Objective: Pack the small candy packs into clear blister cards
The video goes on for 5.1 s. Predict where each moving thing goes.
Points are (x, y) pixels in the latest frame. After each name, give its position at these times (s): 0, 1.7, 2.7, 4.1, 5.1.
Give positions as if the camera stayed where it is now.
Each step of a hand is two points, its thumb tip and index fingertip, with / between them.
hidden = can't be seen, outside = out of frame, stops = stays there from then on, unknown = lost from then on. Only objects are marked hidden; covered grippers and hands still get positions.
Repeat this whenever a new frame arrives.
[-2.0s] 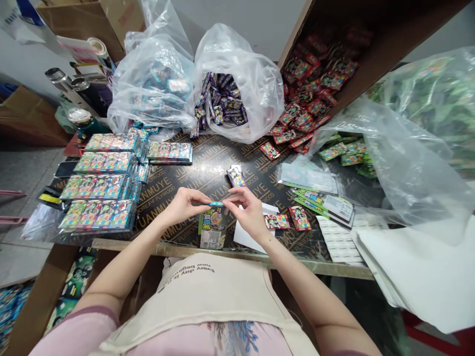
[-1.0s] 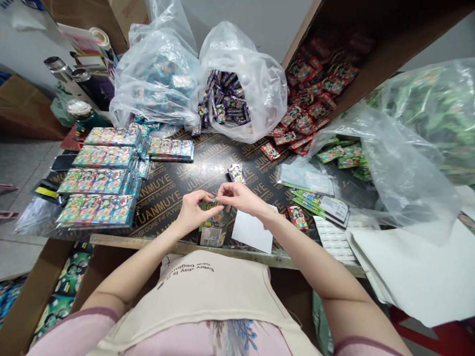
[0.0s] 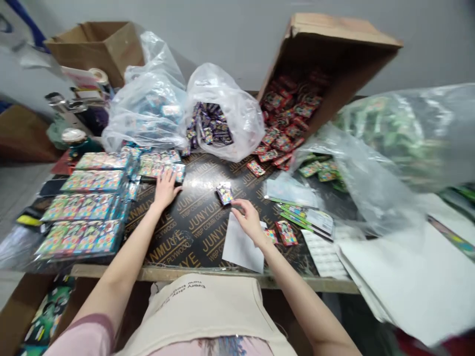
clear blister card with green insert: (161, 169) (166, 154) (169, 164) (162, 170) (162, 170)
clear blister card with green insert: (292, 192) (292, 192) (292, 192) (226, 206) (203, 228)
left hand: (182, 188)/(177, 173) (172, 150)/(168, 149) (166, 178)/(176, 152) (211, 209)/(230, 198) (202, 237)/(214, 223)
right hand: (234, 209)/(231, 205) (181, 192)/(177, 178) (183, 173)/(186, 162) (245, 200)/(243, 190) (206, 220)/(209, 217)

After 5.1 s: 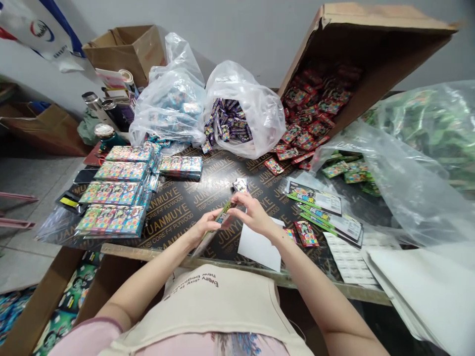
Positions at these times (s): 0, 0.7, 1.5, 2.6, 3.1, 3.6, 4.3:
clear blister card with green insert: (219, 222) (215, 219) (225, 206) (225, 232) (225, 234) (223, 234) (218, 220)
left hand: (222, 226)/(233, 214) (218, 209)/(225, 209) (221, 212)/(218, 210) (221, 210)/(221, 208) (222, 213)/(222, 212) (221, 214)/(219, 213) (203, 198)/(202, 199)
right hand: (226, 211)/(229, 208) (229, 197)/(233, 181) (227, 215)/(225, 207) (237, 209)/(235, 206) (233, 212)/(233, 213) (234, 215)/(231, 212) (220, 191)/(216, 183)

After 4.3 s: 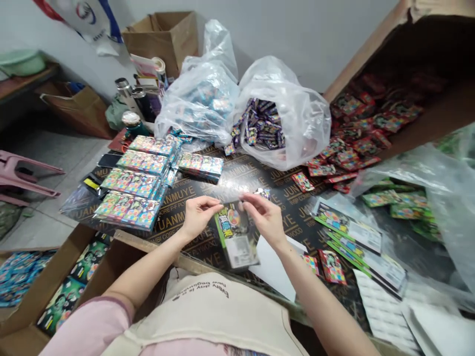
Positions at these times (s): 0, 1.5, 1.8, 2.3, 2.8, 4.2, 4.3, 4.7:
clear blister card with green insert: (236, 235) (214, 227) (215, 228) (214, 228) (219, 237) (214, 229) (215, 229) (217, 225)
blue candy pack: hidden hidden hidden (252, 186) (239, 214) (253, 236) (250, 239) (246, 232)
blue candy pack: hidden hidden hidden hidden (224, 201) (241, 211) stops
left hand: (222, 206)/(220, 207) (229, 237)/(229, 220) (227, 238)/(228, 221) (226, 234)/(229, 222) (229, 207)/(226, 201) (224, 247)/(236, 213) (226, 247)/(236, 209) (228, 244)/(234, 204)
right hand: (241, 202)/(238, 193) (202, 129)/(196, 131) (204, 161)/(196, 157) (253, 189)/(249, 186) (232, 229)/(239, 202) (242, 250)/(257, 225) (241, 252)/(254, 225) (241, 251)/(258, 221)

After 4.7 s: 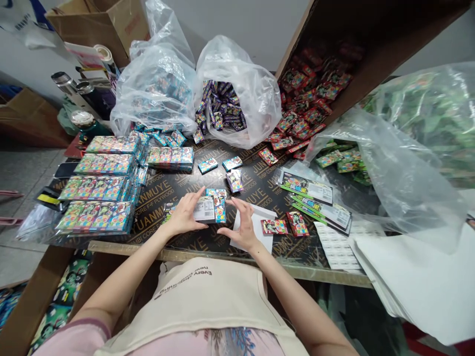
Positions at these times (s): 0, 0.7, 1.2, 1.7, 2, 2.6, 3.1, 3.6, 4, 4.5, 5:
clear blister card with green insert: (193, 211) (190, 222) (186, 223) (188, 219) (189, 217) (194, 216) (196, 214) (200, 215) (187, 216) (185, 217) (190, 214)
purple candy pack: (235, 181) (251, 176) (252, 178) (228, 204) (222, 214) (225, 214) (228, 216) hidden hidden hidden hidden
red candy pack: (298, 223) (298, 223) (298, 223) (298, 223) (298, 223) (298, 223) (298, 223) (298, 223) (300, 224) (222, 212) (230, 210)
left hand: (207, 226)/(206, 187) (208, 235)/(217, 217) (204, 236)/(215, 219) (217, 224)/(219, 200) (202, 230)/(208, 195) (207, 228)/(207, 190) (205, 229)/(210, 191) (213, 227)/(207, 188) (209, 223)/(210, 197) (223, 203)/(222, 208) (208, 224)/(207, 200)
right hand: (217, 228)/(228, 198) (245, 181)/(255, 168) (253, 188)/(252, 166) (227, 216)/(225, 190) (220, 226)/(219, 202) (226, 231)/(224, 200) (229, 230)/(224, 200) (229, 222)/(231, 200) (296, 224)/(309, 211) (233, 218)/(236, 198) (226, 222)/(230, 196)

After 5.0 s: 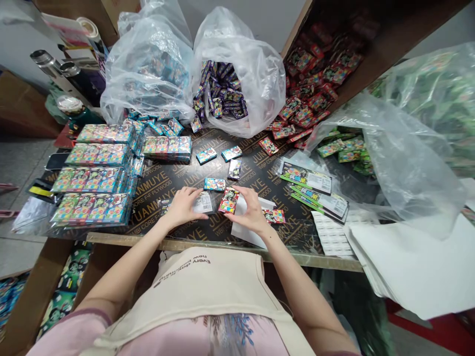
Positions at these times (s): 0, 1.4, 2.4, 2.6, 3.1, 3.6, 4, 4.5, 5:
clear blister card with green insert: (189, 205) (187, 211) (180, 204) (180, 204) (184, 201) (198, 206) (216, 214) stops
green candy pack: hidden (346, 145) (221, 190) (219, 187) (230, 191) (220, 203) hidden hidden hidden
left hand: (207, 215)/(206, 191) (205, 216)/(218, 203) (217, 187)/(211, 181) (214, 188)/(204, 185) (203, 212)/(203, 185) (205, 217)/(208, 182) (207, 187)/(209, 188) (211, 187)/(210, 185) (215, 190)/(213, 189)
right hand: (225, 213)/(230, 187) (321, 156)/(343, 137) (224, 200)/(230, 176) (221, 200)/(232, 175) (229, 201)/(241, 178) (221, 217)/(222, 186) (226, 181)/(233, 172) (227, 187)/(228, 181) (227, 187)/(228, 186)

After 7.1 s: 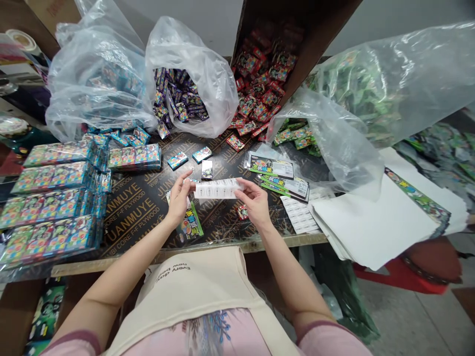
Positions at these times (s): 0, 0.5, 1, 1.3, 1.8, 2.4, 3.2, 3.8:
clear blister card with green insert: (188, 220) (188, 220) (188, 220) (188, 220) (188, 220) (188, 220) (180, 215) (178, 223)
white sticker sheet: (217, 189) (214, 190) (222, 213) (219, 215) (240, 219) (239, 217) (231, 220) (231, 220)
red candy pack: (243, 212) (243, 212) (243, 212) (243, 212) (251, 198) (242, 201) (221, 207) (221, 207)
left hand: (191, 180)/(191, 170) (205, 194)/(202, 181) (209, 194)/(204, 197) (208, 197)/(203, 201) (226, 203)/(225, 206) (223, 203)/(223, 206) (181, 192)/(181, 187) (187, 202)/(187, 198)
right hand: (234, 192)/(236, 181) (230, 195)/(230, 185) (237, 193)/(236, 197) (241, 201)/(244, 190) (247, 207)/(255, 185) (234, 197)/(230, 198) (230, 190)/(237, 177) (184, 195)/(183, 172)

